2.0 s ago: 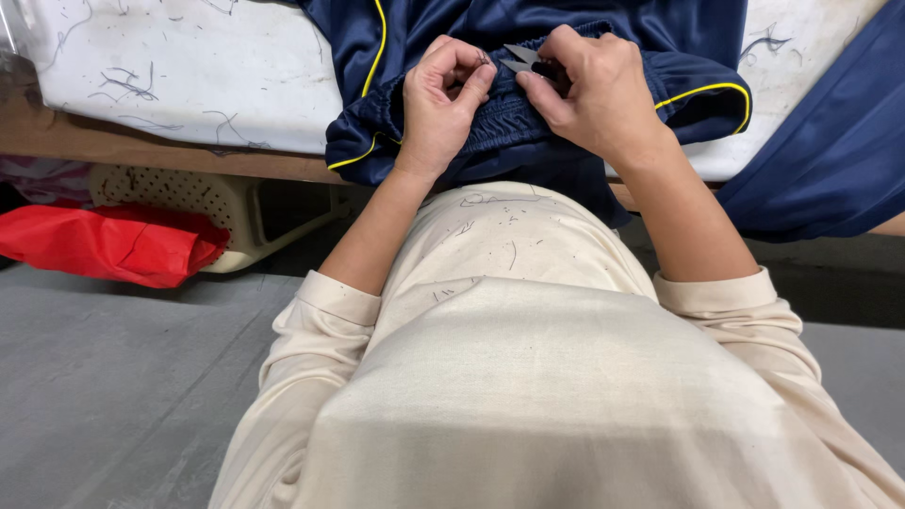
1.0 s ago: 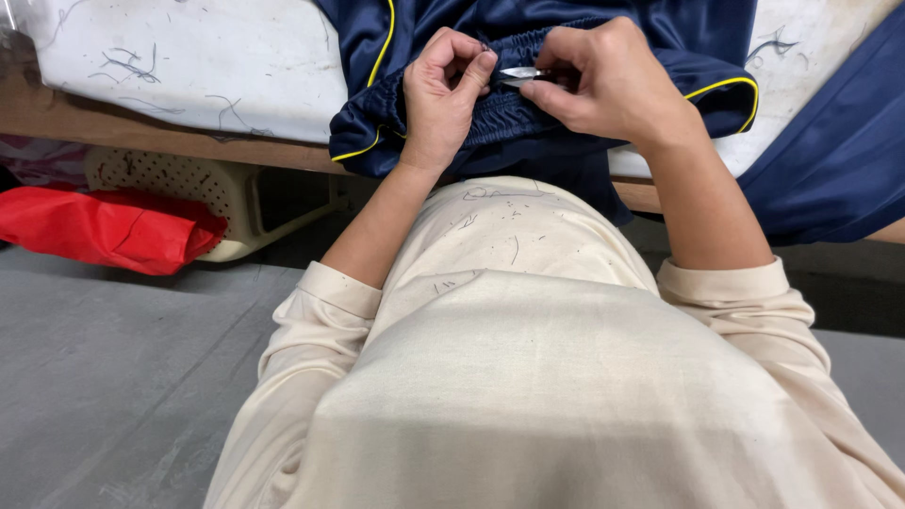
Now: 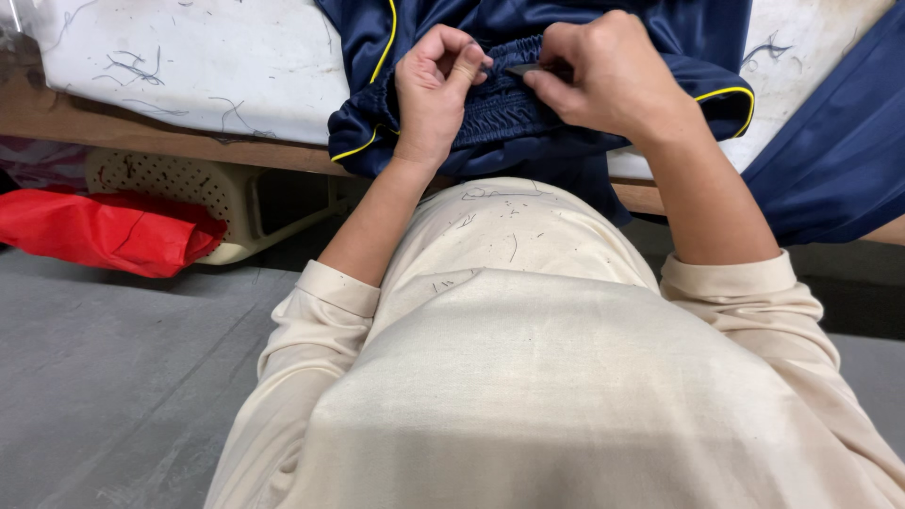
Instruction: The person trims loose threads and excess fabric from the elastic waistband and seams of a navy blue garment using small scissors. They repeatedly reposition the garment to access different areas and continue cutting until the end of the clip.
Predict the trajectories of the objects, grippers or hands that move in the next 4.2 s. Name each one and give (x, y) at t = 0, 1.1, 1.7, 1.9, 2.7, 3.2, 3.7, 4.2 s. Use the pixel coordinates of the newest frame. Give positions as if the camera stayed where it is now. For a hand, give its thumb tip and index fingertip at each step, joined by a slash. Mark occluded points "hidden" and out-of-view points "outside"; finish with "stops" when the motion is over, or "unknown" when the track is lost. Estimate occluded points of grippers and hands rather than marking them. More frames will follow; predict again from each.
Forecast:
navy track pants with yellow piping: (520, 59) (512, 72) (526, 76) (526, 76) (537, 76) (547, 84) (547, 93) (547, 96)
small red-handled thread snips: (537, 71) (521, 49) (569, 39) (591, 30) (585, 55) (596, 99) (593, 124) (600, 131)
left hand: (482, 42)/(478, 54) (474, 42)/(468, 47) (347, 7)/(353, 20) unknown
right hand: (528, 79)/(552, 70) (524, 65)/(548, 57) (562, 54)/(587, 45) (581, 43)/(602, 41) (575, 58)/(583, 54) (581, 111)/(603, 91) (575, 131)/(596, 118) (585, 137)/(610, 128)

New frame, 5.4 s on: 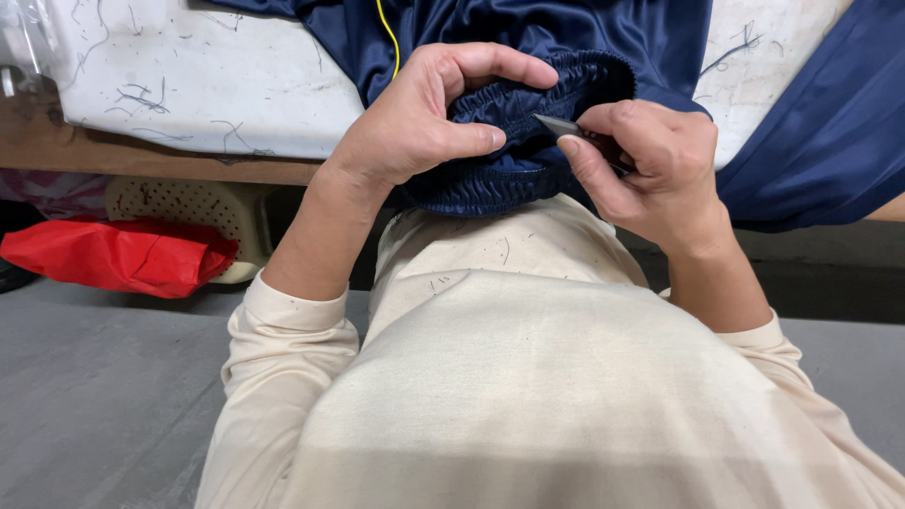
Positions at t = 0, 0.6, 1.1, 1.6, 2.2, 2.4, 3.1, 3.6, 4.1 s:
navy track pants with yellow piping: (526, 99) (536, 98) (529, 86) (524, 84) (524, 87) (522, 79) (507, 78) (501, 71) (506, 63)
small red-handled thread snips: (580, 134) (590, 77) (586, 81) (586, 112) (575, 50) outside (623, 50) (601, 40) (511, 74)
left hand: (500, 139)/(548, 77) (509, 150)/(540, 4) (492, 139)/(498, 106) (506, 119)/(513, 100) (452, 147)/(505, 65) (437, 137)/(467, 59) (416, 114)/(433, 95) (404, 67)/(446, 42) (480, 113)/(471, 66)
right hand: (566, 135)/(587, 135) (573, 111)/(592, 67) (561, 122)/(567, 60) (558, 102)/(578, 88) (556, 71)/(560, 42) (605, 28)/(617, 11) (591, 103)/(594, 38) (555, 42)/(578, 11) (495, 91)/(503, 76)

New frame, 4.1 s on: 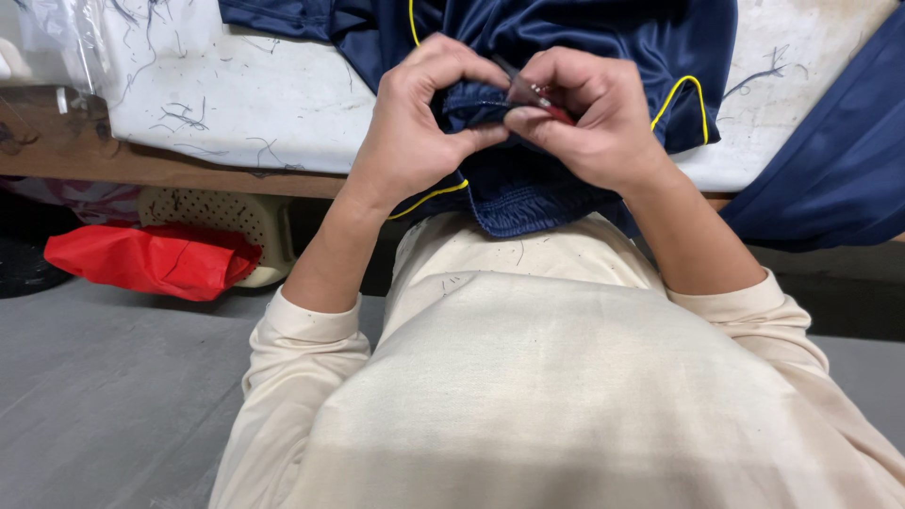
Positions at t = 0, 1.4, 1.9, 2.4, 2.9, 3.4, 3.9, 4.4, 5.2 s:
navy track pants with yellow piping: (530, 88) (534, 100) (533, 99) (535, 100) (536, 98) (537, 101) stops
small red-handled thread snips: (534, 96) (548, 131) (547, 133) (548, 134) (554, 130) (555, 134) (667, 63) (607, 106) (721, 40)
left hand: (503, 133)/(496, 88) (521, 146)/(517, 135) (521, 147)/(519, 137) (521, 148)/(520, 135) (515, 138)/(514, 125) (517, 139)/(519, 128) (513, 141)/(512, 127) (435, 149)/(463, 120) (431, 108)/(436, 53)
right hand: (518, 112)/(526, 98) (554, 129)/(560, 147) (559, 125)/(555, 152) (556, 127)/(556, 149) (559, 128)/(568, 146) (563, 127)/(572, 154) (643, 85)/(647, 83) (606, 116)/(609, 96) (700, 104)/(688, 73)

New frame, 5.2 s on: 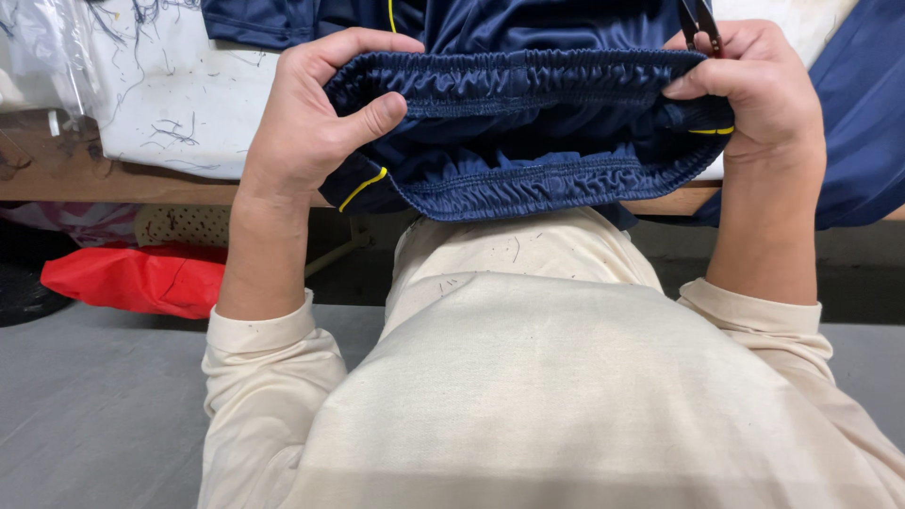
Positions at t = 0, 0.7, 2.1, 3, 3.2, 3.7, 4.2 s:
navy track pants with yellow piping: (526, 102) (542, 124) (516, 121) (514, 123) (513, 122) (518, 120) (525, 125)
small red-handled thread snips: (700, 31) hidden (549, 115) (545, 105) (536, 101) (636, 52) (587, 105)
left hand: (417, 110)/(419, 56) (383, 118)/(409, 111) (485, 115)/(482, 124) (489, 108)/(487, 116) (485, 106)/(484, 115) (196, 91)/(113, 69) (497, 142)/(489, 105)
right hand: (684, 95)/(670, 66) (708, 100)/(717, 74) (538, 123)/(546, 106) (532, 112)/(560, 107) (530, 114)/(559, 111) (588, 74)/(609, 66) (576, 110)/(580, 93)

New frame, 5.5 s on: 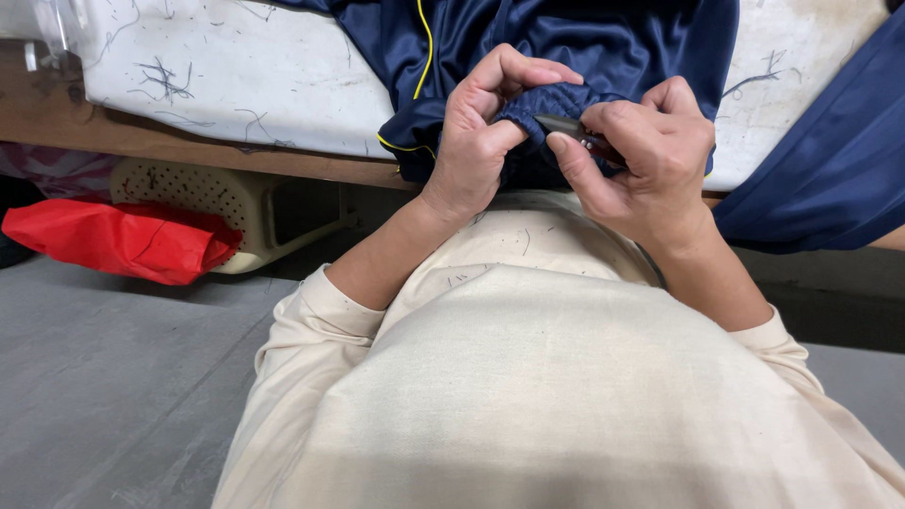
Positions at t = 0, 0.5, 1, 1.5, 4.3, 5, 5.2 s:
navy track pants with yellow piping: (559, 85) (559, 71) (546, 87) (540, 103) (680, 4) (632, 46) (626, 68)
small red-handled thread snips: (580, 134) (566, 142) (647, 160) (736, 85) (581, 45) outside (701, 11)
left hand: (541, 114)/(549, 90) (538, 108)/(552, 89) (448, 66)/outside (405, 98)/(392, 84) outside (486, 135)/(523, 68) (508, 129)/(550, 33)
right hand: (555, 140)/(586, 138) (548, 107)/(573, 107) (615, 128)/(649, 131) (733, 94)/(734, 76) (566, 41)/(557, 38) outside (617, 6)/outside

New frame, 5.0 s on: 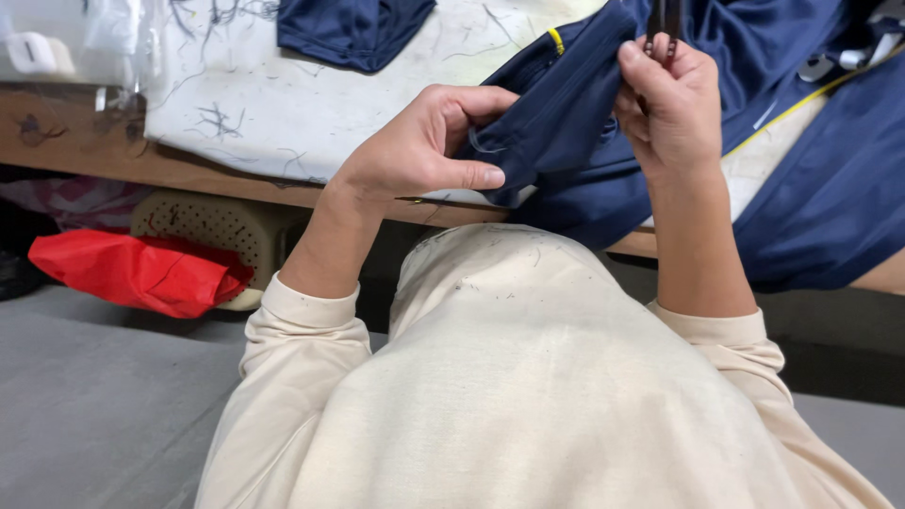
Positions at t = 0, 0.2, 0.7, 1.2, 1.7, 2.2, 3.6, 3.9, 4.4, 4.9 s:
navy track pants with yellow piping: (629, 106) (626, 121) (647, 120) (613, 132) (647, 107) (651, 107) (654, 100) (653, 99) (648, 113) (649, 108)
small red-handled thread snips: (662, 34) (685, 80) (617, 65) (646, 34) (551, 127) (551, 127) (550, 119) (555, 118) (540, 140) (550, 130)
left hand: (505, 175)/(538, 120) (524, 170)/(561, 93) (518, 144)/(559, 85) (515, 124)/(517, 105) (491, 137)/(487, 68) (500, 143)/(504, 78) (509, 142)/(512, 70) (506, 143)/(510, 81) (431, 73)/(438, 85) (496, 131)/(490, 111)
right hand: (626, 48)/(630, 58) (615, 75)/(633, 67) (565, 79)/(573, 95) (601, 28)/(618, 50) (529, 128)/(543, 131) (530, 126)/(550, 136) (531, 127)/(556, 133) (546, 111)/(560, 121) (508, 146)/(522, 137) (520, 156)/(530, 138)

